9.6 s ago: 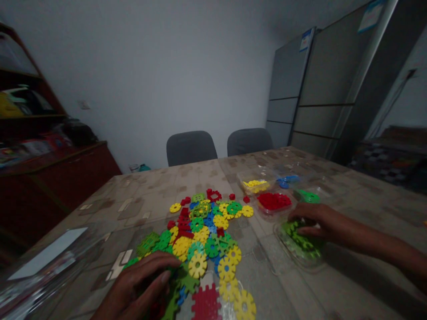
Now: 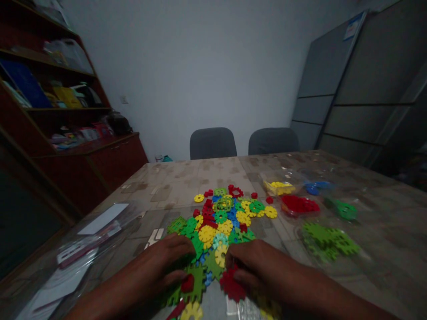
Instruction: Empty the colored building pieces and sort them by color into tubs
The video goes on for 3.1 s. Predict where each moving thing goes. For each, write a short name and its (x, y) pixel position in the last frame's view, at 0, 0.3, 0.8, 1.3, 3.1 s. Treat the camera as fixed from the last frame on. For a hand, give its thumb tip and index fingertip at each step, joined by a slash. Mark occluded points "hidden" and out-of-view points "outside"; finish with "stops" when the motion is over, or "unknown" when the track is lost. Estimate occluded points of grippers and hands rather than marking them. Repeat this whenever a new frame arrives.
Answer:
red square building piece: (234, 284) (282, 200) (312, 197) (303, 204) hidden
right hand: (241, 279)/(240, 281) (286, 192)/(282, 194) (314, 188)/(311, 190) (315, 195)/(307, 196) outside/(269, 294)

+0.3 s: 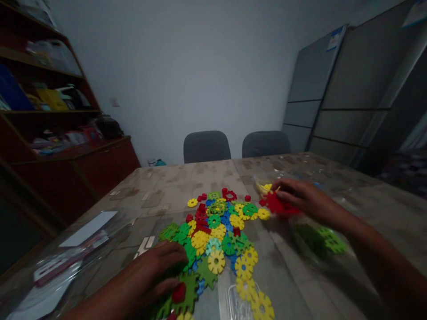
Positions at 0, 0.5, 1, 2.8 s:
red square building piece: (274, 203) (303, 199) (295, 206) hidden
right hand: (277, 194)/(274, 197) (305, 190)/(301, 192) (306, 196)/(298, 197) outside/(262, 299)

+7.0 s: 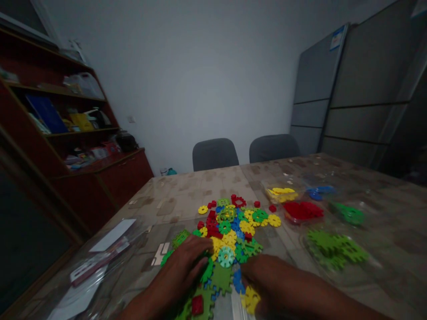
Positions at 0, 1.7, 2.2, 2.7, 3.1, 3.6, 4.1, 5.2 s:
bunch of yellow flower-shaped discs: (251, 299) (236, 253) (229, 250) (230, 261) (237, 270) (283, 186) (279, 192) hidden
small stack of yellow flower-shaped discs: hidden hidden hidden hidden hidden (238, 245) (238, 245) (234, 256)
left hand: (207, 259)/(215, 247) (229, 269)/(224, 269) (224, 246)/(221, 255) (233, 257)/(223, 253) (232, 258)/(233, 243) (226, 245)/(228, 228) (217, 237)/(222, 231) (218, 259)/(225, 245)
right hand: (266, 317)/(250, 290) (254, 269)/(248, 270) (243, 258)/(240, 256) (237, 266)/(228, 258) (237, 270)/(234, 265) (282, 183)/(282, 184) (285, 188)/(279, 189) (240, 273)/(229, 249)

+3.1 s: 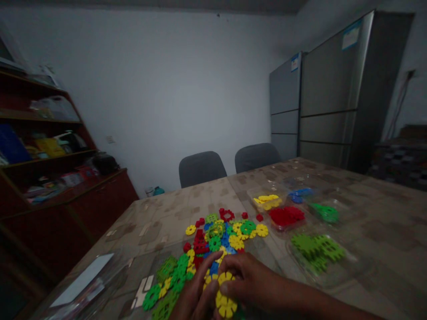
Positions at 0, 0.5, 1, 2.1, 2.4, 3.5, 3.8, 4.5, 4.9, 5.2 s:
bunch of yellow flower-shaped discs: (225, 293) (264, 195) (261, 201) hidden hidden hidden hidden hidden hidden hidden
small stack of yellow flower-shaped discs: hidden (225, 265) (225, 265) (222, 278) (225, 277) (225, 292) (227, 286) (224, 283) (246, 222) (263, 200)
left hand: (218, 281)/(222, 263) (211, 268)/(215, 248) (203, 260)/(209, 252) (207, 285)/(213, 266) (209, 285)/(219, 263) (210, 298)/(217, 283) (205, 276)/(209, 276) (218, 289)/(212, 283) (208, 267)/(210, 264) (206, 265)/(209, 265)
right hand: (226, 294)/(222, 289) (262, 192)/(263, 194) (266, 196)/(261, 198) (230, 297)/(218, 271) (230, 272)/(228, 278) (233, 313)/(222, 291) (231, 297)/(225, 285) (229, 290)/(221, 287) (249, 226)/(243, 220) (265, 184)/(264, 184)

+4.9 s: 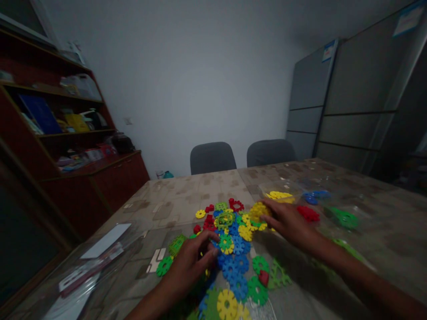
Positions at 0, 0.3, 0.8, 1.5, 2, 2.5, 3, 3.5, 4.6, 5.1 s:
small stack of yellow flower-shaped discs: (259, 213) (278, 195) (278, 195) hidden hidden hidden hidden hidden hidden hidden
bunch of green flower-shaped discs: hidden hidden hidden hidden (197, 280) (195, 265) (195, 273) (214, 260) (228, 257) (233, 261)
green flower-shaped disc: (258, 290) (258, 290) (258, 290) (258, 290) (258, 290) (252, 287) (249, 275) (242, 270) (238, 260) (239, 260)
left hand: (219, 249)/(220, 247) (217, 247)/(219, 247) (202, 293)/(218, 269) (205, 283)/(218, 264) (193, 293)/(204, 265) (190, 262)/(189, 260) (188, 286)/(199, 261) (214, 260)/(216, 257) (222, 252)/(222, 251) (226, 259)/(231, 243)
right hand: (262, 218)/(256, 211) (280, 180)/(279, 179) (260, 268)/(250, 260) (262, 262)/(254, 254) (264, 261)/(258, 256) (262, 295)/(252, 278) (256, 278)/(252, 281) (249, 272)/(238, 264) (242, 262)/(240, 261) (240, 272)/(232, 265)

